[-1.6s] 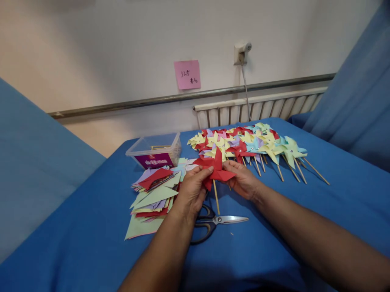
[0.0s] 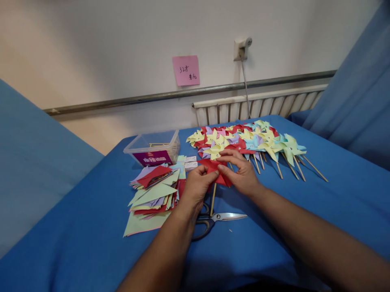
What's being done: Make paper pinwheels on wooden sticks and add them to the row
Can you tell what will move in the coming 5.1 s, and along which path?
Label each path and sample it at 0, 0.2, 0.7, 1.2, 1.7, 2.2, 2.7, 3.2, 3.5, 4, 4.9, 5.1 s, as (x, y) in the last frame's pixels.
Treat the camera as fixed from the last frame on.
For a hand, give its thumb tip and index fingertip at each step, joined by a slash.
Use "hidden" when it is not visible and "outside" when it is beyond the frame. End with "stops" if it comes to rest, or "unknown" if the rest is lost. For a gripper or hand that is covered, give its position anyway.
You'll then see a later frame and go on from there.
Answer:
red paper pinwheel on a wooden stick: (217, 173) (216, 172) (212, 170) (212, 171) (213, 169) (218, 165) (219, 165) (213, 168) (207, 166) (206, 164) (200, 158) (201, 157)
left hand: (222, 171)/(216, 172) (222, 171)/(216, 171) (215, 167)/(212, 164) (215, 168)/(212, 165) (216, 167)/(212, 165) (213, 164)/(215, 165) (219, 167)/(217, 167) (215, 165)/(212, 164) (209, 163)/(204, 166) (207, 162)/(202, 163) (203, 156)/(198, 159) (203, 157)/(198, 158)
right hand: (220, 166)/(216, 159) (219, 168)/(215, 165) (212, 181)/(214, 159) (212, 178)/(213, 162) (218, 165)/(219, 164) (220, 163)/(219, 161) (221, 163)/(219, 161) (222, 162)/(217, 166) (212, 177)/(216, 172) (213, 174)/(216, 169) (203, 182)/(209, 181) (203, 182)/(209, 181)

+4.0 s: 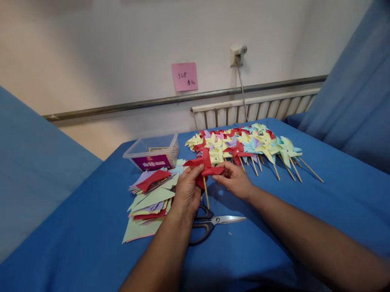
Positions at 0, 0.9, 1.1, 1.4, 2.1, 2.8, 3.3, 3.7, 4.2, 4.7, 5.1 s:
red paper pinwheel on a wooden stick: (204, 168) (202, 160) (202, 160) (201, 160) (250, 147) (257, 152) stops
left hand: (205, 166)/(200, 166) (201, 160)/(196, 163) (201, 160)/(196, 162) (200, 161)/(196, 163) (203, 163)/(203, 161) (211, 168)/(210, 165) (215, 171)/(214, 167) (220, 173)/(218, 170) (223, 175)/(221, 173) (226, 177)/(224, 174) (227, 179)/(225, 176)
right hand: (211, 177)/(214, 172) (201, 185)/(207, 184) (201, 185)/(207, 184) (201, 185)/(208, 184) (252, 165)/(254, 170) (259, 168)/(261, 173) stops

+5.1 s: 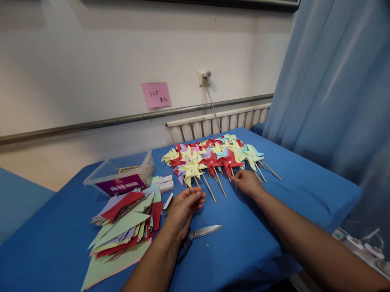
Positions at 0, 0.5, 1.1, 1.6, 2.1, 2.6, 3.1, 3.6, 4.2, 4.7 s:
red paper square with diagonal cuts: (123, 204) (123, 204) (123, 204) (123, 204) (123, 204) (123, 204) (127, 206) (139, 180) (181, 185) (182, 185)
left hand: (203, 193)/(201, 190) (206, 195)/(204, 193) (206, 196)/(204, 194) (181, 188)/(180, 189) (172, 188)/(173, 188) (184, 196)/(186, 192) (128, 212)/(127, 214) (129, 176)/(128, 178) (173, 195)/(177, 195) (168, 182)/(174, 184)
right hand: (232, 177)/(236, 182) (232, 176)/(237, 182) (219, 177)/(224, 186) (183, 187)/(188, 195) (175, 210)/(177, 212) (177, 209)/(179, 210) (178, 209)/(180, 211) (176, 204)/(180, 208) (194, 173)/(184, 178) (188, 179)/(190, 179)

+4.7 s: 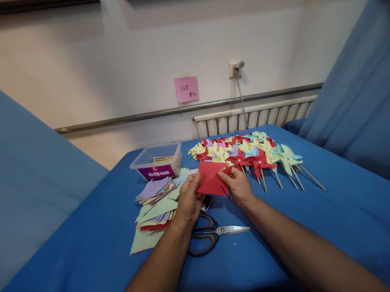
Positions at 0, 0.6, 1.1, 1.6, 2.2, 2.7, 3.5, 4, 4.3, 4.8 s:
red paper square with diagonal cuts: (213, 178) (212, 176) (211, 177) (212, 174) (201, 176) (200, 177) (202, 177) (205, 179) stops
left hand: (200, 173)/(204, 175) (203, 175)/(202, 182) (204, 175)/(202, 179) (210, 179)/(210, 174) (201, 174)/(199, 173) (200, 174)/(197, 171) (204, 176)/(203, 173) (208, 178)/(207, 176) (209, 178)/(207, 176) (215, 184)/(211, 176)
right hand: (219, 173)/(219, 172) (218, 174)/(215, 178) (219, 174)/(216, 174) (223, 170)/(217, 172) (222, 180)/(223, 166) (224, 175)/(226, 166) (213, 186)/(214, 186) (218, 181)/(219, 186) stops

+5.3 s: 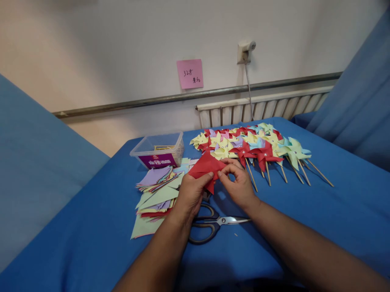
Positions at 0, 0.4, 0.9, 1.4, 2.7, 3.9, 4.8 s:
red paper square with diagonal cuts: (208, 170) (208, 169) (208, 170) (216, 180) (219, 171) (207, 169) (210, 170)
left hand: (217, 173)/(213, 165) (217, 173)/(213, 165) (215, 171)/(212, 164) (218, 184)/(215, 171) (221, 174)/(217, 173) (209, 171)/(206, 174) (215, 174)/(207, 179)
right hand: (221, 173)/(222, 178) (220, 173)/(221, 178) (220, 173)/(220, 179) (229, 160)/(228, 157) (221, 167)/(226, 162) (214, 180)/(213, 181) (217, 175)/(219, 180)

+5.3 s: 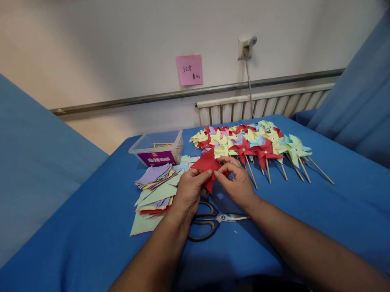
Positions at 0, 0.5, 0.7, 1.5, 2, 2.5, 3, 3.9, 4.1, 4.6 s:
red paper square with diagonal cuts: (210, 168) (217, 180) (215, 182) (215, 170) (214, 173) (203, 167) (209, 169) (210, 170) stops
left hand: (214, 171)/(207, 175) (214, 184)/(214, 183) (212, 185)/(214, 184) (216, 172)/(213, 167) (217, 173)/(214, 168) (202, 168)/(201, 164) (210, 171)/(209, 167) (213, 173)/(211, 168) stops
right hand: (216, 173)/(218, 177) (217, 178)/(217, 163) (214, 184)/(211, 172) (216, 169)/(220, 162) (214, 170)/(218, 163) (213, 184)/(208, 177) (216, 174)/(217, 176) stops

